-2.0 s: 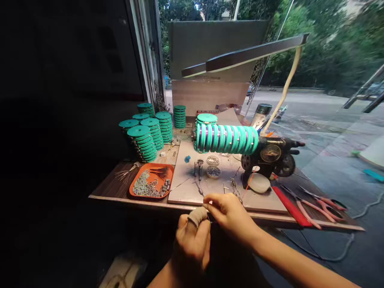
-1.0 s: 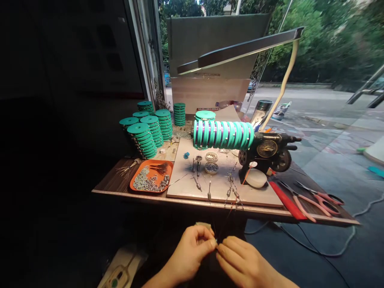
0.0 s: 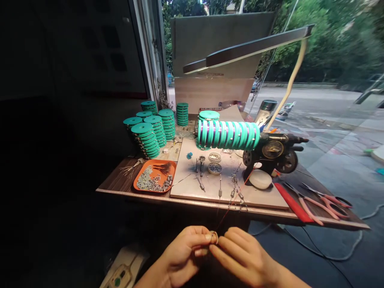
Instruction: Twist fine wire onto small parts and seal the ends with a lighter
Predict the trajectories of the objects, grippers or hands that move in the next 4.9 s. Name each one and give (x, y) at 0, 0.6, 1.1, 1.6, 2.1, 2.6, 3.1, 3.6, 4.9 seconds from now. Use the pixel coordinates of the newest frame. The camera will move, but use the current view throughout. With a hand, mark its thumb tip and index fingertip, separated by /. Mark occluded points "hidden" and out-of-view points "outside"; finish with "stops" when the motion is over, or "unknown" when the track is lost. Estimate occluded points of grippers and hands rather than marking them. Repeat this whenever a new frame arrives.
small metal part with fine wire: (213, 239) (215, 236) (196, 216) (211, 237) (210, 235) (198, 219) (220, 243) (222, 242) (214, 239)
left hand: (219, 237)/(212, 243) (217, 239)/(215, 243) (198, 230)/(207, 224) (215, 241)/(209, 244) (207, 235)/(211, 242) (200, 233)/(210, 233) (225, 248)/(221, 249) (225, 248)/(215, 248) (217, 240)/(214, 243)
right hand: (223, 254)/(213, 252) (220, 258)/(223, 276) (181, 203)/(184, 209) (218, 254)/(209, 250) (208, 275)/outside (182, 203)/(185, 207) (237, 264)/(226, 261) (225, 245)/(220, 252) (227, 253)/(218, 252)

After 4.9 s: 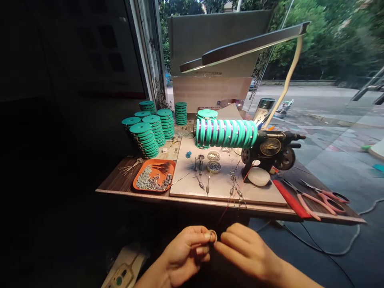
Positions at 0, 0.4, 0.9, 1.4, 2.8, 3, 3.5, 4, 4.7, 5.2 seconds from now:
small metal part with fine wire: (213, 237) (217, 236) (197, 222) (207, 230) (193, 217) (204, 229) (214, 235) (214, 238) (194, 217) (211, 236)
left hand: (215, 237)/(213, 240) (220, 240)/(211, 241) (200, 234)/(206, 226) (211, 233)/(208, 239) (203, 232)/(204, 233) (209, 231)/(205, 236) (218, 240)/(209, 242) (214, 239)/(215, 248) (202, 231)/(207, 234) (213, 237)/(204, 241)
right hand: (225, 249)/(217, 249) (221, 244)/(220, 251) (194, 219)/(199, 225) (213, 223)/(209, 229) (183, 209)/(185, 212) (210, 216)/(208, 224) (219, 247)/(214, 250) (221, 266)/(218, 277) (185, 211)/(188, 213) (215, 251)/(207, 248)

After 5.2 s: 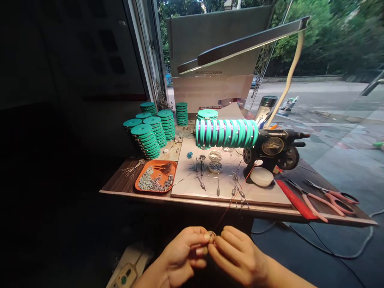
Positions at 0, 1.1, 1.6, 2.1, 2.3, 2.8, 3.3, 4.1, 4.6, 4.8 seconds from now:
small metal part with fine wire: (211, 238) (204, 240) (214, 247) (215, 246) (216, 242) (217, 242) (216, 244) (211, 239) stops
left hand: (214, 239)/(204, 242) (208, 245)/(212, 249) (213, 260)/(214, 253) (217, 246)/(216, 252) (216, 244)/(216, 252) (215, 243)/(215, 251) (215, 244)/(215, 252) (214, 244)/(212, 246) (209, 238)/(210, 244) (209, 240)/(209, 242)
right hand: (216, 253)/(207, 249) (200, 246)/(206, 254) (244, 234)/(242, 229) (221, 242)/(220, 252) (229, 241)/(237, 250) (227, 248)/(231, 246) (229, 247)/(230, 245) (216, 238)/(214, 246) (211, 234)/(212, 244) (210, 236)/(213, 247)

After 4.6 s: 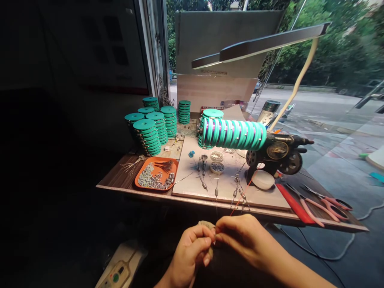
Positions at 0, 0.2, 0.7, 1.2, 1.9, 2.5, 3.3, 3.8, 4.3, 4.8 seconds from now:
left hand: (213, 239)/(214, 244) (214, 240)/(213, 243) (219, 242)/(216, 243) (213, 233)/(214, 231) (216, 236)/(217, 234) (219, 241)/(218, 243) (219, 242)/(218, 243) (220, 243)/(219, 243) (217, 239)/(219, 236) (222, 243)/(226, 239)
right hand: (215, 235)/(215, 245) (215, 236)/(216, 247) (215, 235)/(214, 242) (214, 244)/(208, 247) (219, 241)/(218, 254) (214, 230)/(212, 240) (214, 230)/(216, 242) (215, 230)/(216, 241) (217, 245)/(212, 251) (221, 247)/(221, 261)

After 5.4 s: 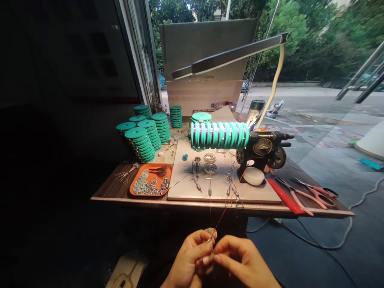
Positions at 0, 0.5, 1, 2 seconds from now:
small metal part with fine wire: (211, 239) (216, 242) (215, 241) (187, 239)
left hand: (217, 243)/(217, 242) (218, 238)/(219, 243) (218, 233)/(215, 241) (193, 237)/(190, 243)
right hand: (212, 258)/(214, 263) (225, 230)/(222, 240) (219, 239)/(217, 252) unknown

